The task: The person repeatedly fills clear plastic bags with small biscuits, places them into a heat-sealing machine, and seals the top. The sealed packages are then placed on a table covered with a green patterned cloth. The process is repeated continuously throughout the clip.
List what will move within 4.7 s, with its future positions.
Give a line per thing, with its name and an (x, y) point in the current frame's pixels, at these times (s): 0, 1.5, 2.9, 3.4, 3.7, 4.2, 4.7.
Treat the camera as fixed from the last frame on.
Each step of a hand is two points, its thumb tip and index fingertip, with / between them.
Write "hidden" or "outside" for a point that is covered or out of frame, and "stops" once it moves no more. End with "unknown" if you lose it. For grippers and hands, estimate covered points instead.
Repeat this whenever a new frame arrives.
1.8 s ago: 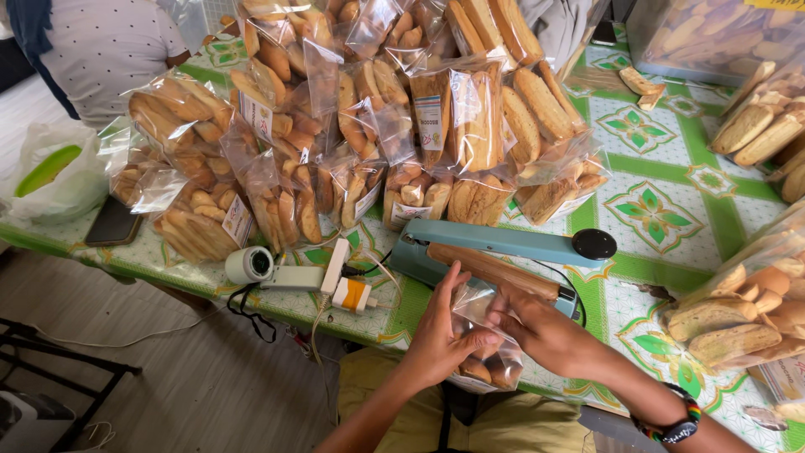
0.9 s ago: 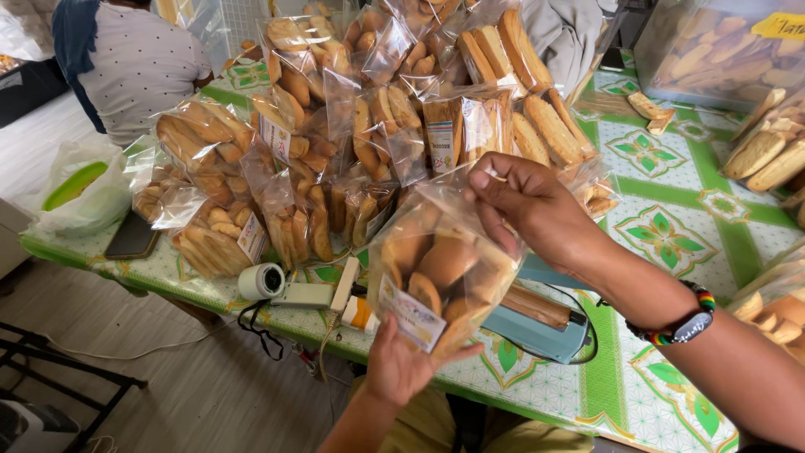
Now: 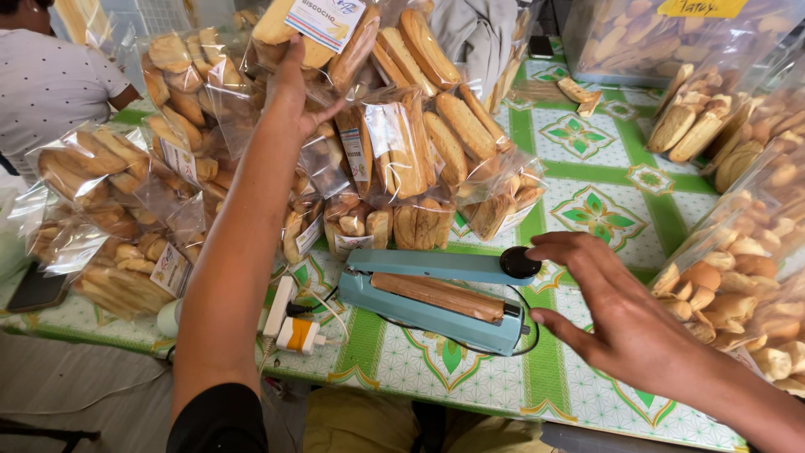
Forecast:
clear bag of biscuits: (317, 38) (320, 102) stops
clear bag of biscuits: (714, 283) (594, 355) (428, 350) (428, 364) (427, 370) (429, 367) (430, 364)
left hand: (287, 32)/(297, 52) (461, 422)/(437, 354) (409, 353)/(412, 337) (411, 348)/(417, 352) (407, 344)/(422, 343) (401, 335)/(415, 342) (397, 330)/(417, 338)
right hand: (535, 314)/(533, 253) (633, 267)/(638, 272) (457, 346)/(439, 306) (457, 354)/(431, 345) (447, 355)/(443, 349) (460, 348)/(457, 363) (450, 339)/(450, 333)

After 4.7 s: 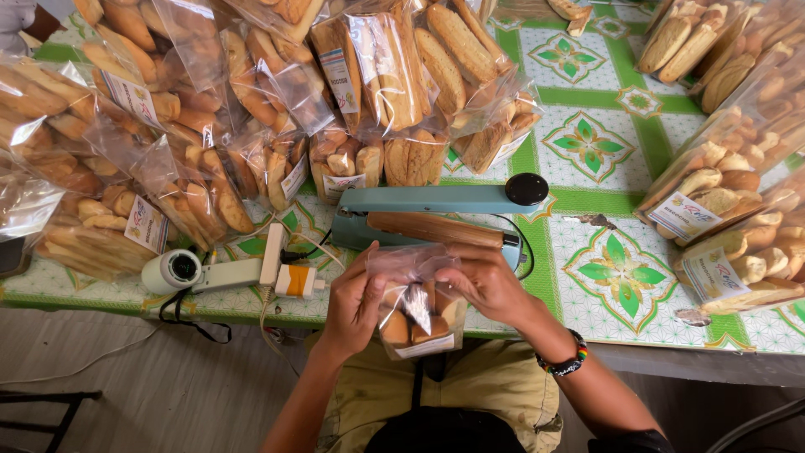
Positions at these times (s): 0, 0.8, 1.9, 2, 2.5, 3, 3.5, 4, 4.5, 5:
clear bag of biscuits: (419, 306) (423, 286) (422, 296) (421, 289) (421, 296) (424, 293) (430, 300) (430, 300) (427, 299) (430, 309)
left hand: (383, 275)/(404, 282) (406, 288)/(404, 286) (392, 272)/(412, 282) (393, 275)/(413, 283) (393, 274)/(417, 278) (395, 272)/(417, 273) (412, 286)/(425, 281) (419, 287)/(421, 275) (422, 290)/(391, 269) (417, 298)/(394, 284)
right hand: (437, 281)/(437, 275) (465, 275)/(465, 279) (460, 251)/(479, 246) (462, 250)/(479, 249) (478, 286)/(450, 277) (448, 280)/(444, 281) (453, 291)/(446, 285) (451, 285)/(464, 274) (438, 288)/(469, 261) (451, 312)/(435, 297)

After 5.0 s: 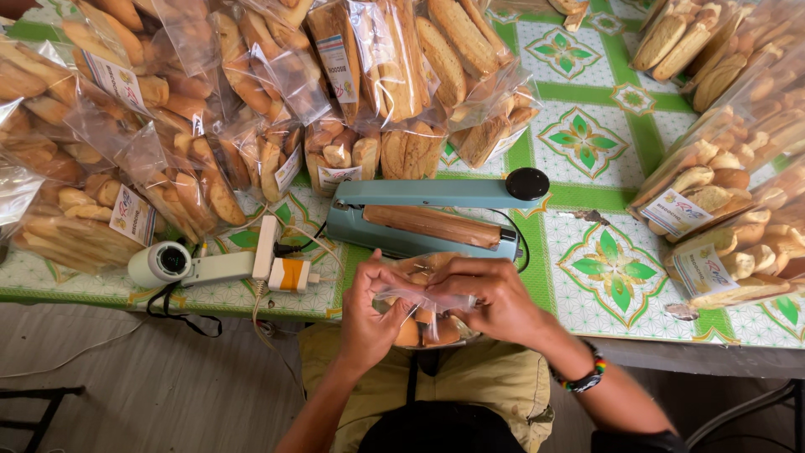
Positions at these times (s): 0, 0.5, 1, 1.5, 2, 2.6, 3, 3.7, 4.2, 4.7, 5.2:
clear bag of biscuits: (428, 306) (458, 323) (463, 278) (458, 272) (450, 272) (443, 272) stops
left hand: (414, 294)/(391, 280) (406, 310)/(445, 310) (416, 261)/(453, 263) (412, 250)/(450, 254) (403, 252)/(443, 256) (398, 249)/(438, 253) stops
right hand: (449, 308)/(433, 293) (474, 261)/(470, 257) (472, 229)/(473, 221) (477, 219)/(472, 214) (502, 156)/(493, 151) (442, 196)/(443, 195) (438, 195)/(443, 197) (440, 197)/(436, 196) (437, 194)/(442, 196) (441, 201)/(434, 196) (444, 203)/(432, 196)

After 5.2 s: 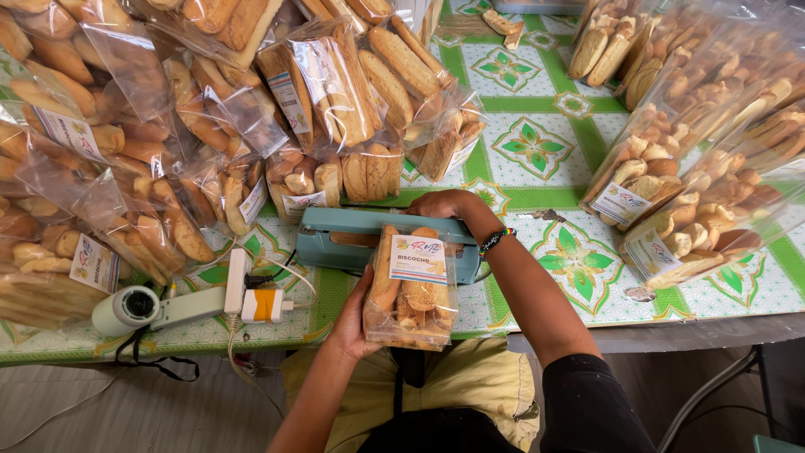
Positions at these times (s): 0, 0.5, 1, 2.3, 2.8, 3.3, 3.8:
clear bag of biscuits: (411, 286) (413, 287) (405, 318) (409, 308) (414, 307) (417, 312) (419, 329)
left hand: (366, 269)/(404, 270) (366, 270)/(405, 269) (358, 317)/(387, 282) (417, 305)/(366, 245) (423, 301)/(371, 242) (424, 306)/(370, 247) (406, 308)/(406, 283)
right hand: (411, 221)/(400, 214) (407, 211)/(408, 205) (415, 243)/(406, 230) (424, 282)/(423, 263) (422, 285)/(423, 279) (414, 288)/(423, 281) (409, 285)/(417, 273)

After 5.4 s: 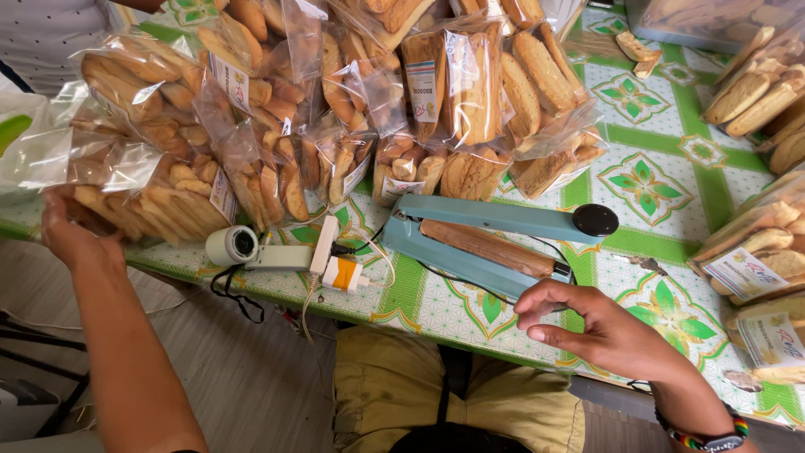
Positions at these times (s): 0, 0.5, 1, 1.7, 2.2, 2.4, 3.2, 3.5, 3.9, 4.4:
clear bag of biscuits: (111, 195) (188, 204) stops
clear bag of biscuits: (757, 242) (757, 242) outside (635, 379) (501, 288) (488, 287) (482, 299) stops
right hand: (529, 335)/(519, 316) outside outside (683, 302)/(657, 280) (534, 380)/(569, 341) (526, 359)/(576, 294) (497, 296)/(472, 271) (501, 285)/(488, 290) (506, 299)/(490, 287) (497, 302)/(491, 286)

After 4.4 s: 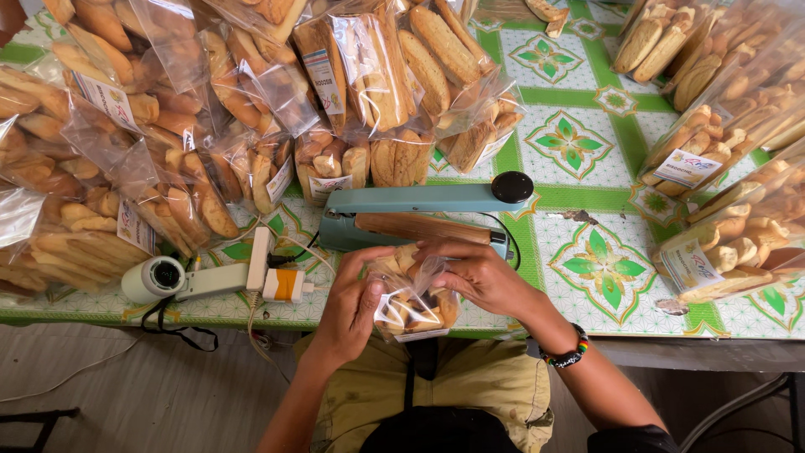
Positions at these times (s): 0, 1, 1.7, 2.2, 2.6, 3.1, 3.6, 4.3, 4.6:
clear bag of biscuits: (415, 294) (438, 317) (428, 304) (432, 303) (430, 303) (432, 303) (435, 304) (456, 309) (452, 286)
left hand: (377, 281)/(389, 288) (397, 288)/(416, 284) (397, 275)/(406, 280) (414, 286)/(419, 280) (418, 283)/(420, 276) (413, 283)/(384, 276) (423, 292)/(397, 275) (412, 297)/(447, 292) (406, 278)/(451, 276)
right hand: (434, 288)/(427, 273) (472, 294)/(471, 282) (442, 281)/(439, 274) (446, 286)/(441, 277) (441, 289)/(453, 280) (440, 287)/(472, 259) (440, 301)/(442, 289) (474, 247)/(471, 245) (474, 234)/(471, 230)

